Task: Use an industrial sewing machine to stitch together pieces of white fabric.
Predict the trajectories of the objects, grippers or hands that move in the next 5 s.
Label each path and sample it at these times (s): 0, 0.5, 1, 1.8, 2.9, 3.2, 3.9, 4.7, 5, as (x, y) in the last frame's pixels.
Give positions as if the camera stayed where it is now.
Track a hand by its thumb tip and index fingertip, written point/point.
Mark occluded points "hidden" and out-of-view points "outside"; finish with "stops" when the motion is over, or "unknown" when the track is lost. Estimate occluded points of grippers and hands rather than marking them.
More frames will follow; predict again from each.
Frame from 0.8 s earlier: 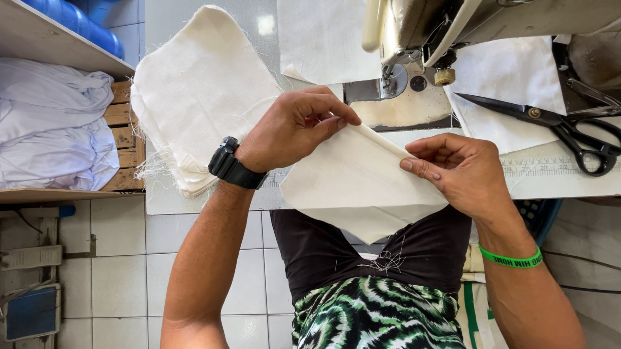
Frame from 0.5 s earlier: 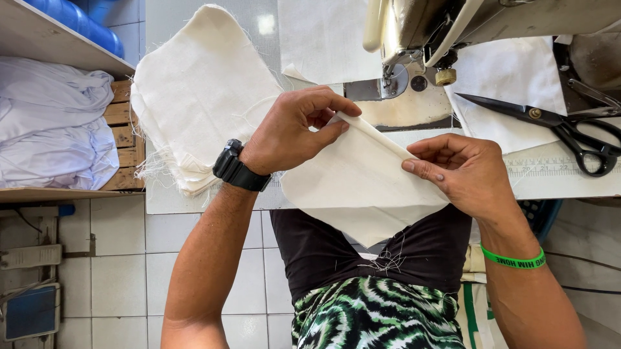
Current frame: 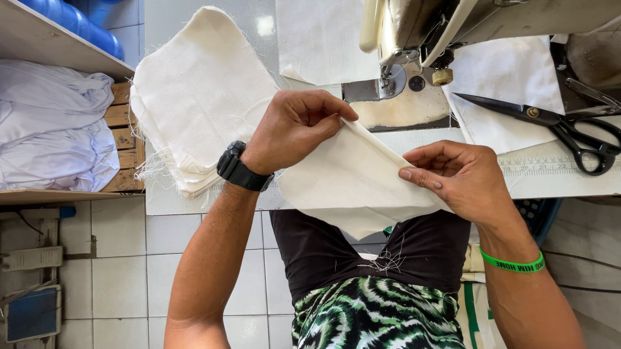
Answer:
white fabric piece with folded edge: (357, 180) (360, 190) (358, 188) (357, 185) (348, 174) (347, 173) (350, 172) (343, 170) (339, 169)
left hand: (338, 120)/(354, 113) (342, 123)/(355, 125) (335, 126)/(350, 130) (345, 124)/(342, 107) (385, 95)/(386, 86) (386, 98)/(384, 86) (390, 104)/(389, 93) (392, 142)/(387, 123) (385, 142)/(385, 123)
right hand: (404, 177)/(410, 157) (403, 184)/(408, 168) (403, 184)/(408, 170) (401, 179)/(405, 167) (379, 181)/(403, 176) (383, 187)/(397, 174) (384, 180)/(391, 173) (391, 174)/(387, 179) (375, 163)/(385, 120)

